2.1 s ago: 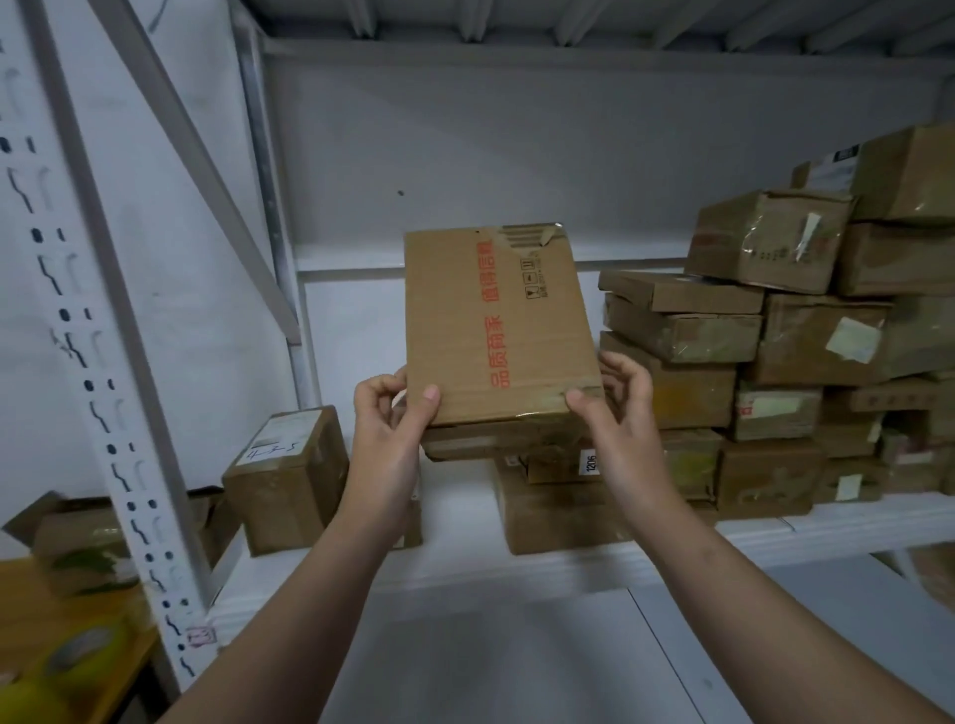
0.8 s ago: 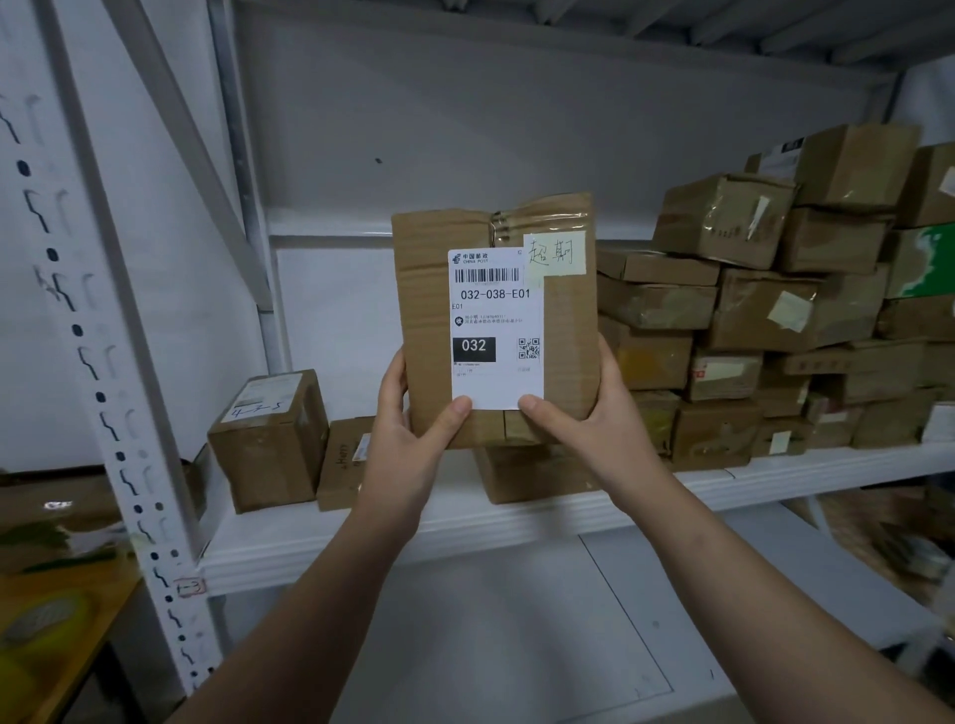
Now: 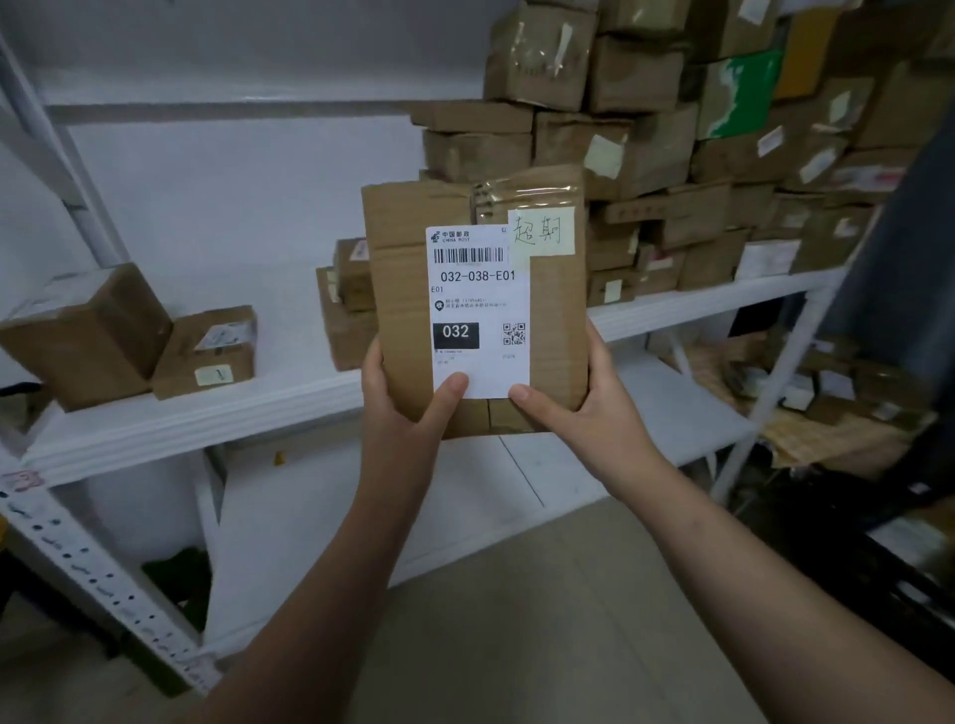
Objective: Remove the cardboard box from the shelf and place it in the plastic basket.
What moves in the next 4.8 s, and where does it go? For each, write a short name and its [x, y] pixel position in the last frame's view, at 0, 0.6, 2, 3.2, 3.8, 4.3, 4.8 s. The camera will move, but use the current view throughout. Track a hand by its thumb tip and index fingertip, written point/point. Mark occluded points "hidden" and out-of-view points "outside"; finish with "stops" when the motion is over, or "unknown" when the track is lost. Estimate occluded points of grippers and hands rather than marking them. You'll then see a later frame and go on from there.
cardboard box with 032 label: [477, 303] outside outside outside outside outside outside
left hand: [464, 375]/[394, 322] [953, 517]/[912, 465] outside outside outside outside outside
right hand: [509, 389]/[565, 305] outside outside outside outside outside outside

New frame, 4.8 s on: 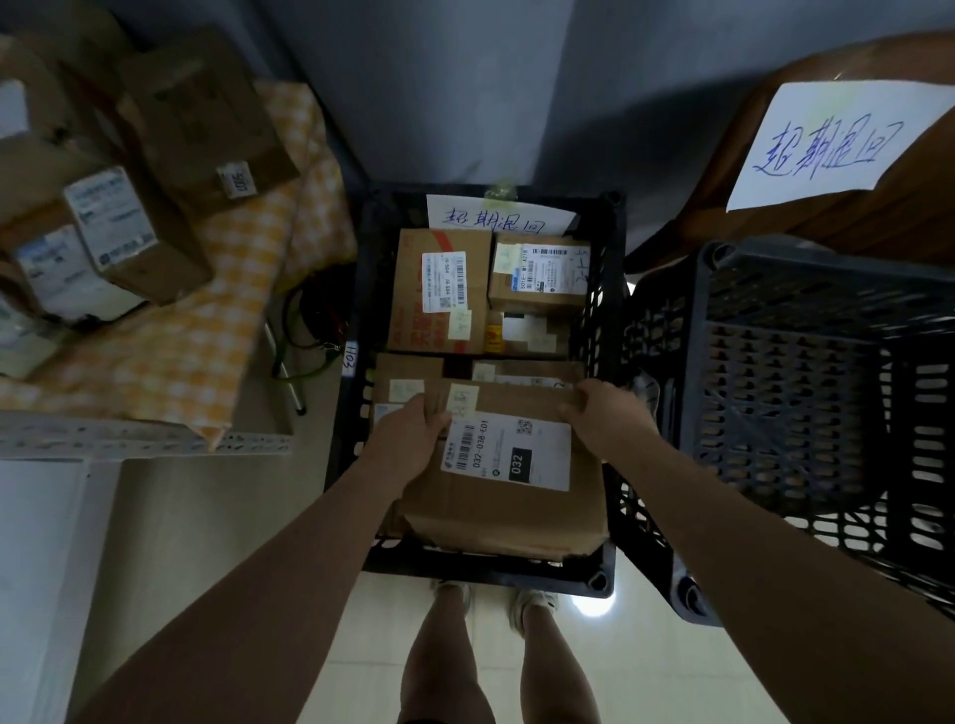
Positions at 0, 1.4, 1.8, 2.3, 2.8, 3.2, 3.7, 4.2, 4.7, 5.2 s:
cardboard box with 032 label: [504, 466] [505, 493] [503, 498] [512, 499] [512, 499] hidden hidden hidden hidden hidden
left hand: [445, 405]/[435, 397] [466, 521]/[469, 411] [462, 519]/[463, 414] [402, 489]/[352, 410] unknown
right hand: [563, 398]/[575, 384] [521, 528]/[538, 415] [521, 521]/[532, 418] [517, 455]/[511, 373] unknown

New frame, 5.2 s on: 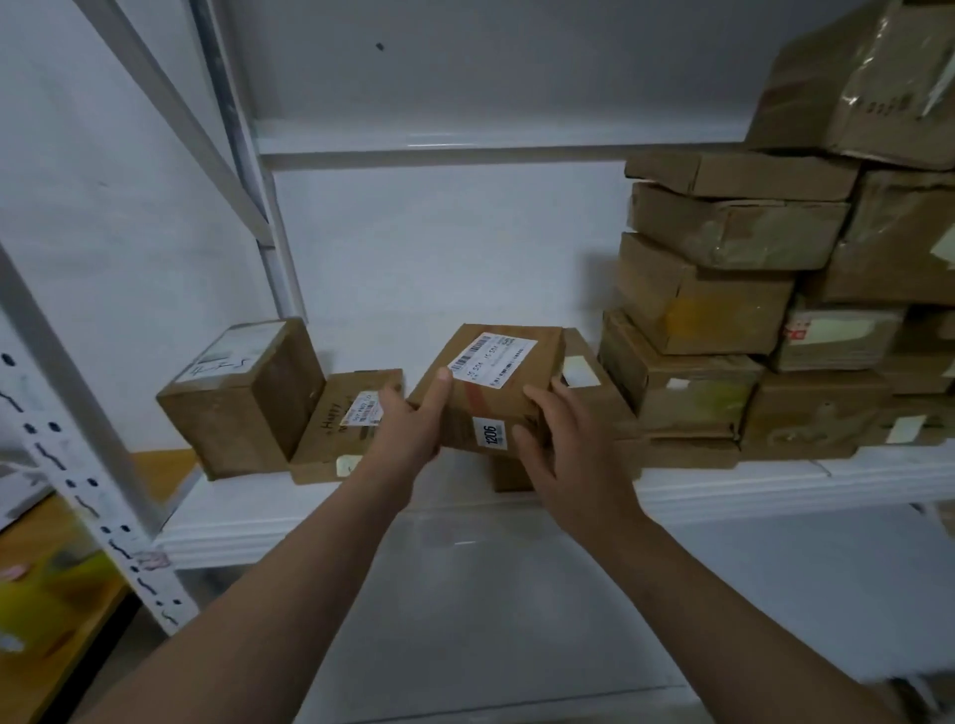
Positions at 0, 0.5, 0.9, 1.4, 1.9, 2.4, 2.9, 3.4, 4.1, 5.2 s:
small cardboard box with red tape: [489, 385] [469, 353] [448, 374] [452, 381] [372, 358] [354, 391] stops
flat cardboard box with 220 label: [589, 396] [589, 396] [589, 396] [589, 396] [589, 396] [589, 396] [589, 396] [536, 435] [516, 533] [657, 646]
left hand: [450, 371]/[415, 376] [391, 342]/[359, 308] [365, 363]/[347, 327] [386, 417]/[360, 363] [269, 375]/[245, 365] [291, 397]/[268, 374] [308, 394]/[298, 365] [481, 494]/[465, 449] [444, 572]/[395, 533] [554, 643]/[421, 571]
right hand: [512, 424]/[525, 384] [541, 344]/[564, 299] [515, 371]/[524, 332] [537, 323]/[582, 323] [400, 349]/[425, 323] [354, 386]/[386, 368] [451, 400]/[480, 384] [565, 571]/[550, 482] [548, 632]/[527, 557] [817, 679]/[843, 557]

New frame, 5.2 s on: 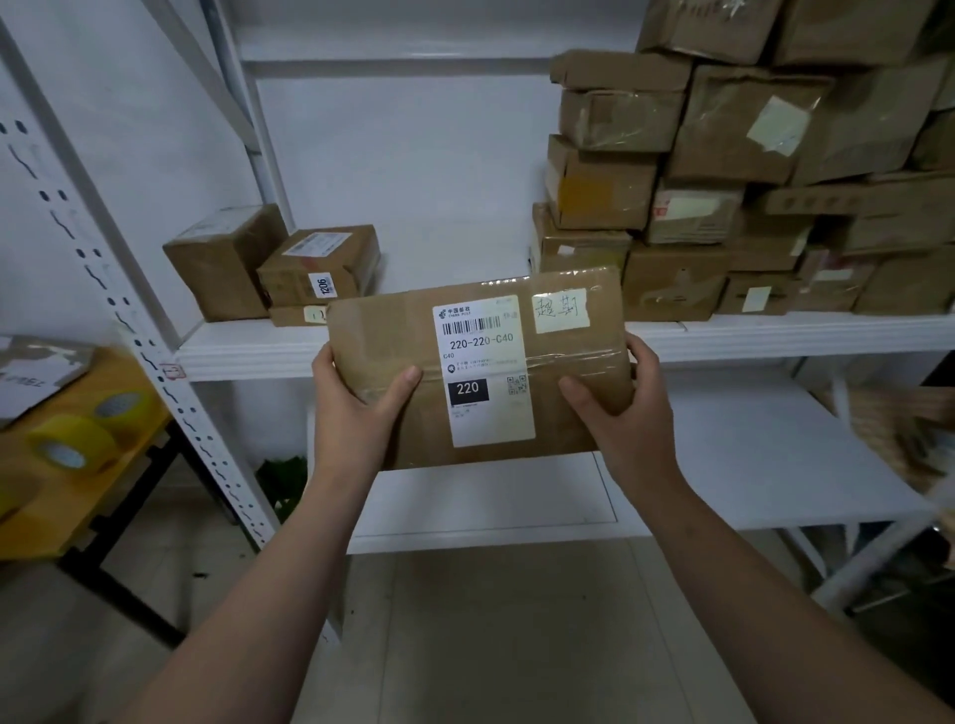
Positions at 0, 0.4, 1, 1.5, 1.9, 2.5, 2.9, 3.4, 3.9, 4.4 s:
flat cardboard box with 220 label: [480, 367] [490, 381] [614, 525] outside outside outside outside outside outside outside
left hand: [418, 365]/[342, 331] [431, 377]/[360, 339] [562, 490]/[524, 427] outside/[885, 562] outside outside outside outside outside outside
right hand: [565, 377]/[614, 328] [576, 396]/[629, 365] [695, 574]/[741, 572] outside outside outside outside outside outside outside

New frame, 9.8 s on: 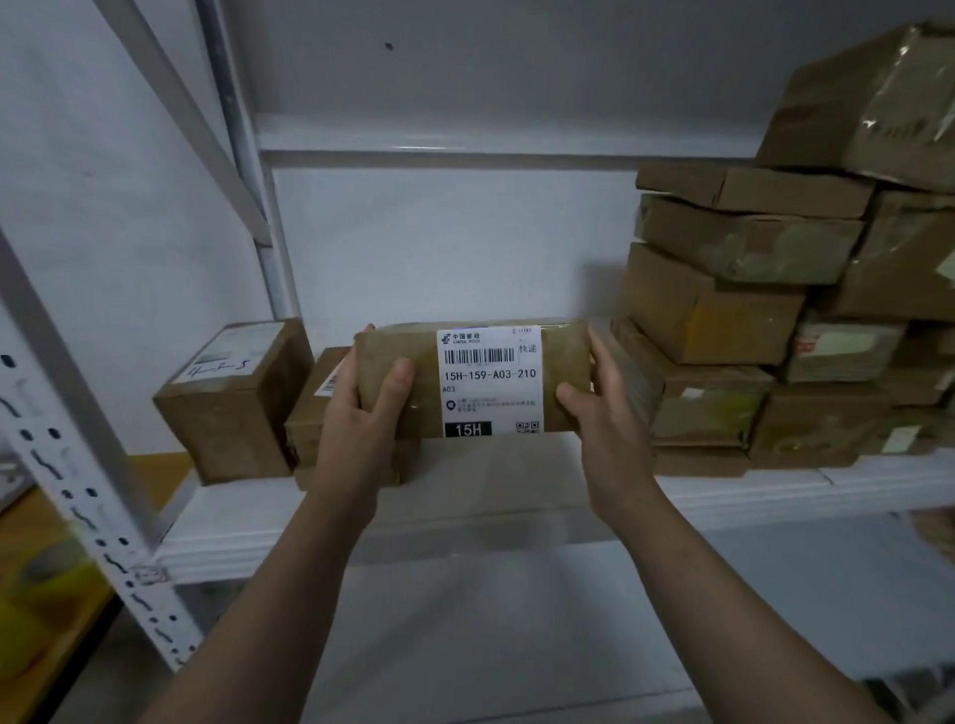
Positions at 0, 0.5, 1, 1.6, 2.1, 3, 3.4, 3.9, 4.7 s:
narrow cardboard box with 15H label: [475, 379] [471, 390] [488, 379] [453, 399] [499, 389] stops
taped cardboard box with black lettering: [865, 108] [865, 108] [865, 108] [865, 108] [865, 108] [906, 116] [913, 114] [923, 44] [678, 265]
left hand: [406, 355]/[388, 328] [458, 417]/[406, 361] [417, 456]/[404, 394] [382, 456]/[374, 408] [486, 367]/[478, 333] outside outside outside [737, 255]/[623, 216]
right hand: [553, 381]/[577, 326] [539, 331]/[570, 346] [501, 387]/[529, 362] [446, 428]/[461, 392] [535, 353]/[530, 335] outside outside outside [808, 372]/outside

